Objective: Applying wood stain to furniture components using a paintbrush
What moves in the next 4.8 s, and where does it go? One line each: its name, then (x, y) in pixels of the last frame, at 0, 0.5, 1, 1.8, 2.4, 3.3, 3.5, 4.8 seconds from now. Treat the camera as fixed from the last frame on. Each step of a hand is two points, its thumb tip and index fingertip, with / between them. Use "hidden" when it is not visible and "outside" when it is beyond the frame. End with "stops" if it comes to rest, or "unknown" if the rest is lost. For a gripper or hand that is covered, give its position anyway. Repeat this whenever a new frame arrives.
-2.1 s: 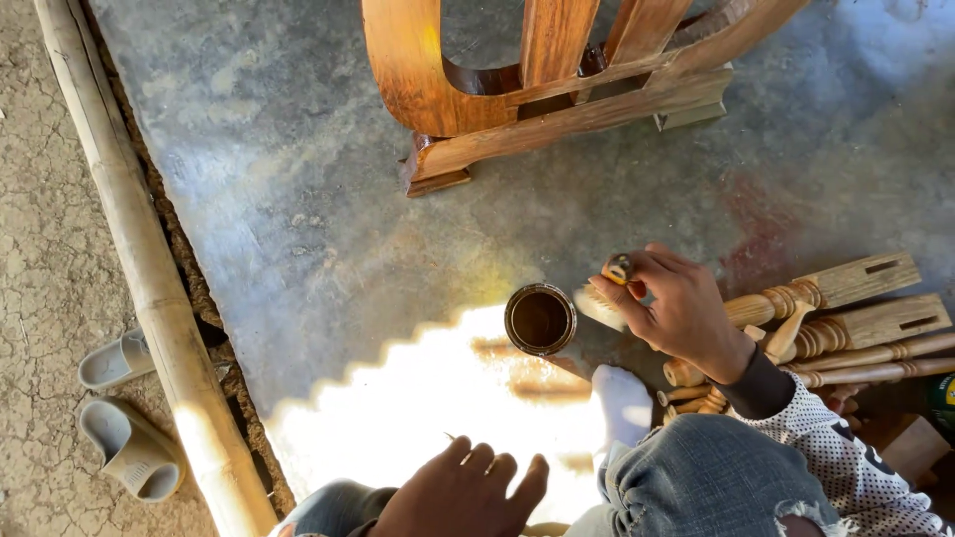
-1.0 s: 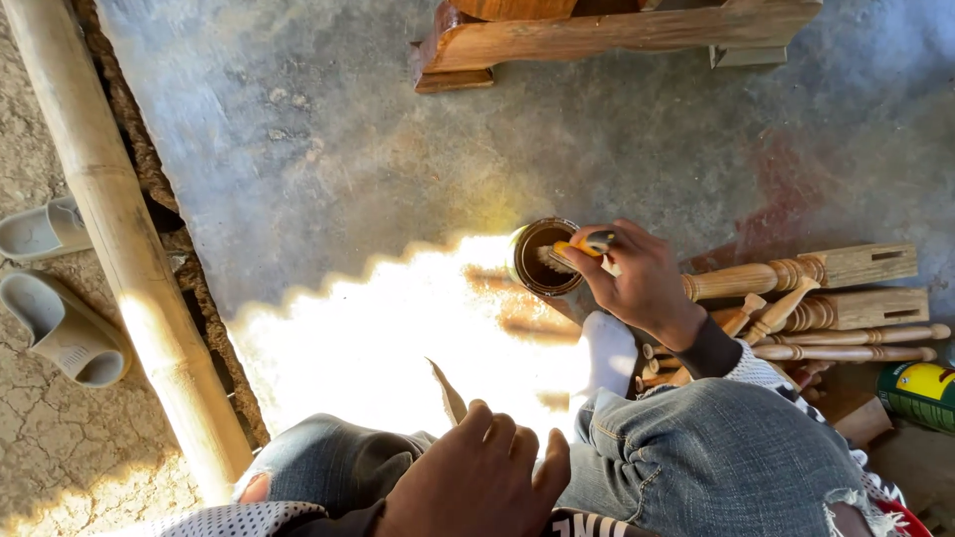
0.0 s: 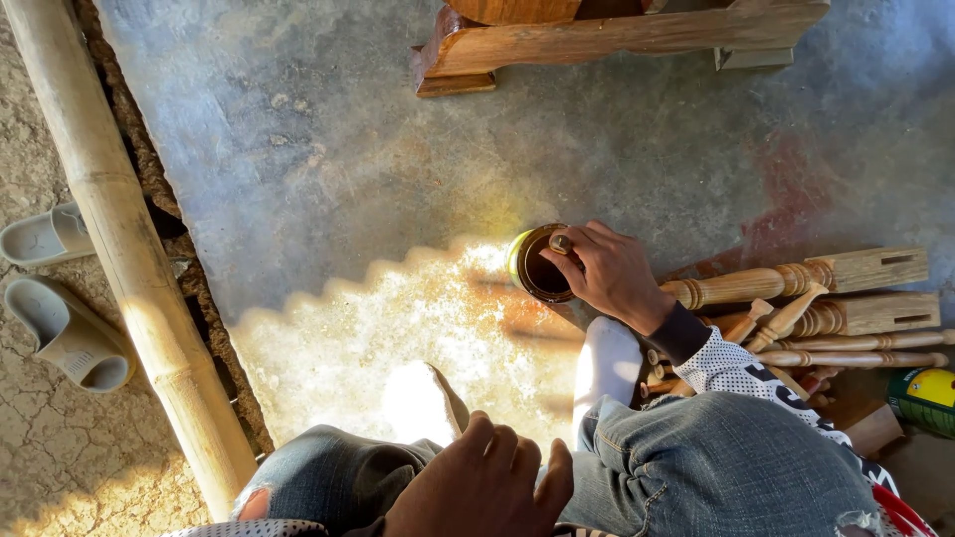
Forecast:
paintbrush with yellow and black handle: (560, 248) (592, 281) (646, 267) outside outside outside outside outside
left hand: (531, 475)/(551, 441) (469, 451)/(500, 410) (483, 400)/(459, 329) (471, 387)/(443, 318) (462, 390)/(430, 321) stops
right hand: (549, 255)/(556, 238) (578, 288)/(585, 275) (649, 272)/(644, 262) outside outside outside outside outside

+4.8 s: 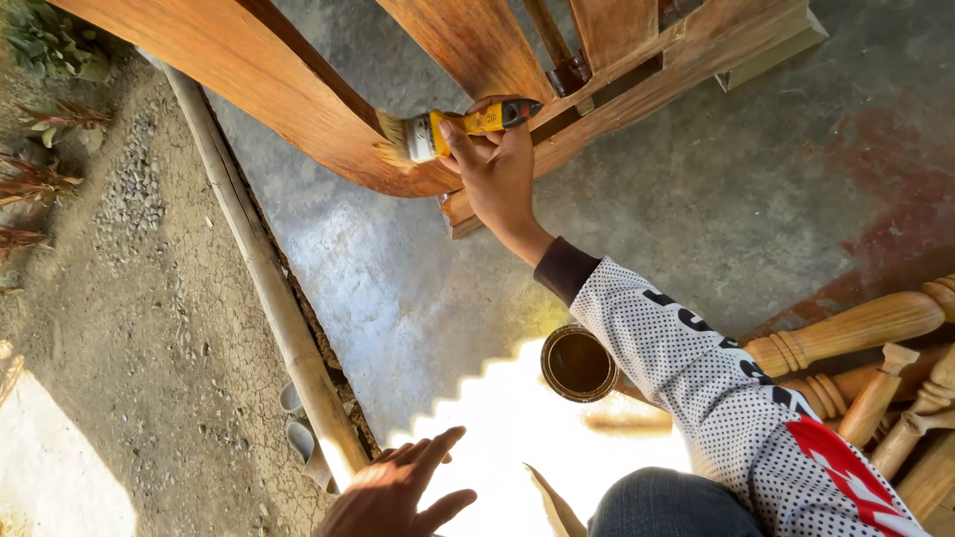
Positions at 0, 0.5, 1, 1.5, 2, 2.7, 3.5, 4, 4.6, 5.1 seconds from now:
paintbrush with yellow and black handle: (452, 131) (443, 147) (468, 125) (465, 123) (450, 105) (482, 91) (437, 126) (318, 14) outside (530, 169)
left hand: (466, 491)/(458, 429) (466, 496)/(457, 430) (464, 498)/(453, 431) (465, 496)/(455, 428) (475, 518)/(465, 441) (469, 528)/(464, 446) (478, 521)/(468, 445) (468, 498)/(459, 431) (470, 491)/(459, 426) (474, 487)/(468, 416)
right hand: (448, 134)/(468, 116) (440, 154)/(443, 149) (466, 139)/(467, 122) (458, 133)/(466, 114) (437, 110)/(447, 93) (469, 96)/(475, 84) (431, 132)/(431, 109) (311, 33)/outside outside (524, 181)/(529, 165)

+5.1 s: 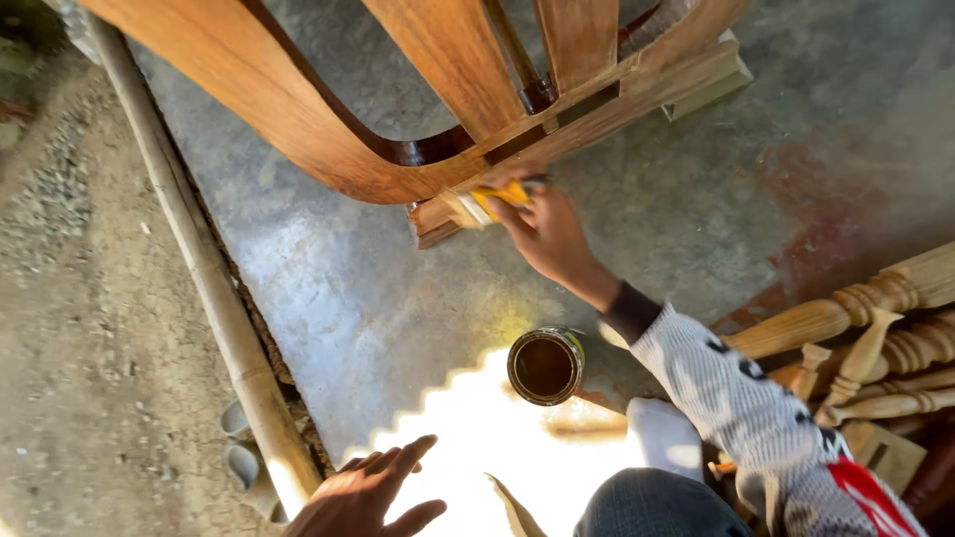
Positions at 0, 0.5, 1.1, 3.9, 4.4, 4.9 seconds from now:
paintbrush with yellow and black handle: (497, 198) (591, 316) (535, 359) outside (481, 166) (477, 159)
left hand: (436, 513)/(427, 441) (486, 526)/(486, 488) outside unknown
right hand: (491, 208)/(495, 195) (588, 327)/(594, 314) (539, 359)/(541, 356) outside (504, 161)/(483, 171) unknown

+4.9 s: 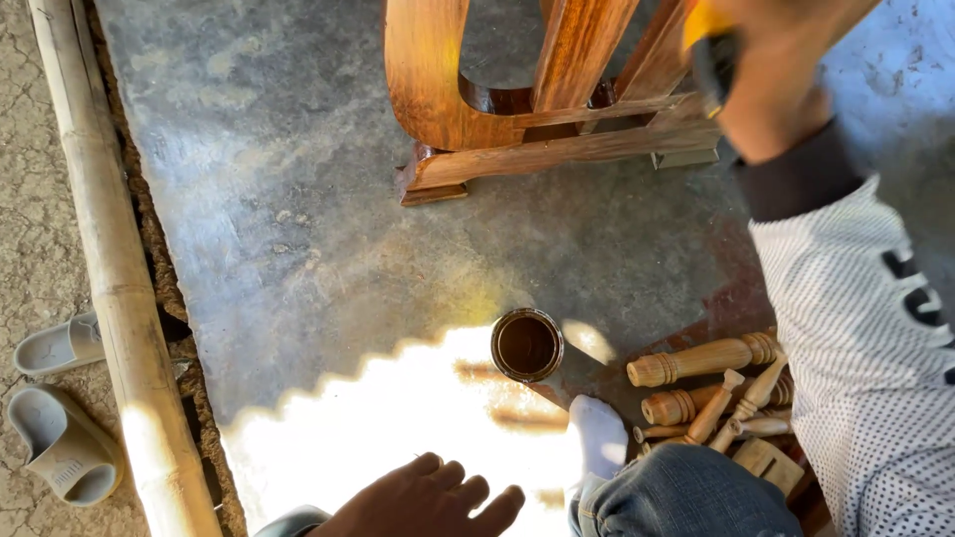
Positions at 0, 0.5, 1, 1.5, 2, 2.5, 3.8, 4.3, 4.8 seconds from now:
paintbrush with yellow and black handle: (587, 127) (591, 118) (585, 143) (902, 8) (591, 161) (606, 147) outside outside (737, 4)
left hand: (465, 528)/(507, 495) (472, 535)/(502, 500) (473, 536)/(498, 497) (451, 524)/(491, 488) (454, 527)/(482, 488) (453, 521)/(483, 482) (451, 511)/(485, 474) unknown

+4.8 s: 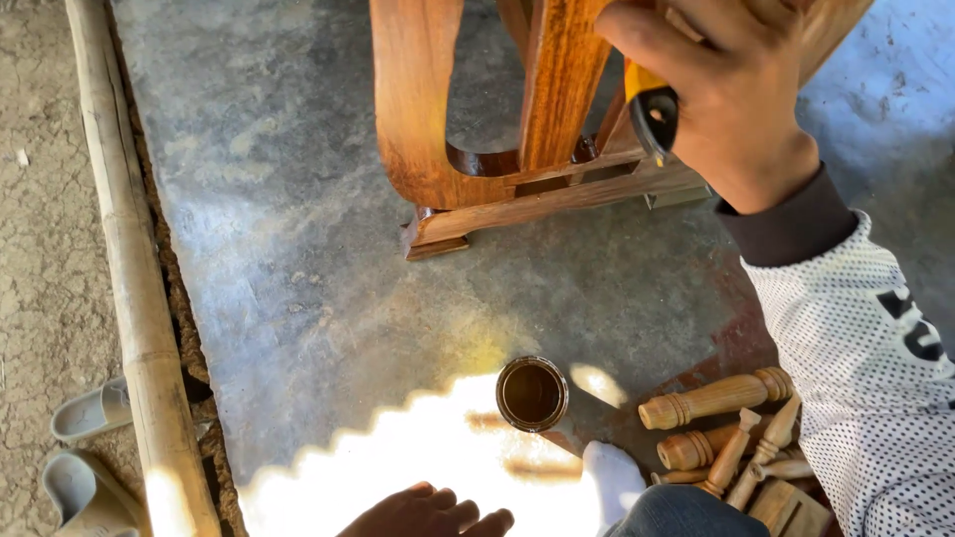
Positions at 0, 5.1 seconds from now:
paintbrush with yellow and black handle: (645, 72) (710, 70)
right hand: (611, 33)/(608, 41) outside/(674, 27)

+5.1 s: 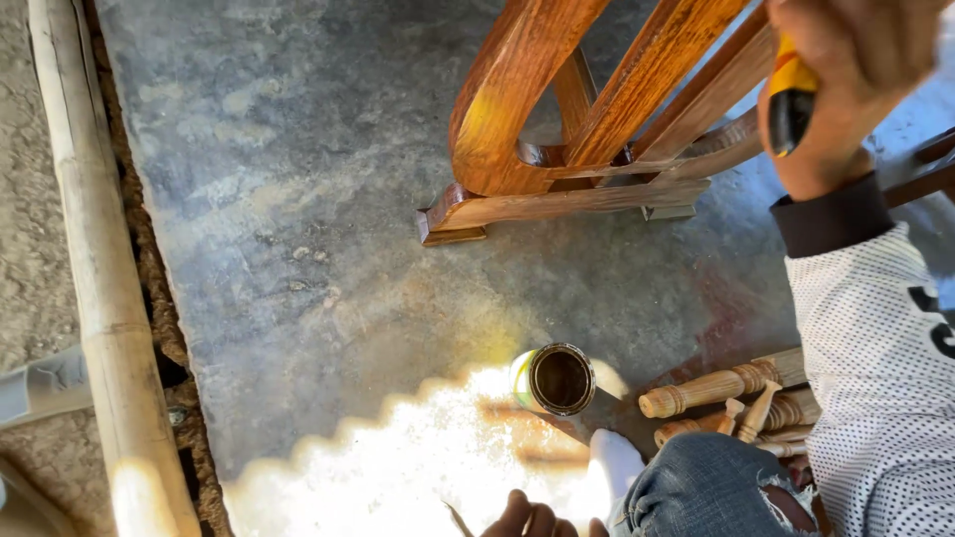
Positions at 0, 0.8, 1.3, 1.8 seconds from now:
paintbrush with yellow and black handle: (795, 63) (691, 74) (620, 264) (538, 336)
right hand: outside/(771, 19) (678, 91)/(689, 88) (614, 278)/(612, 259) (536, 348)/(534, 339)

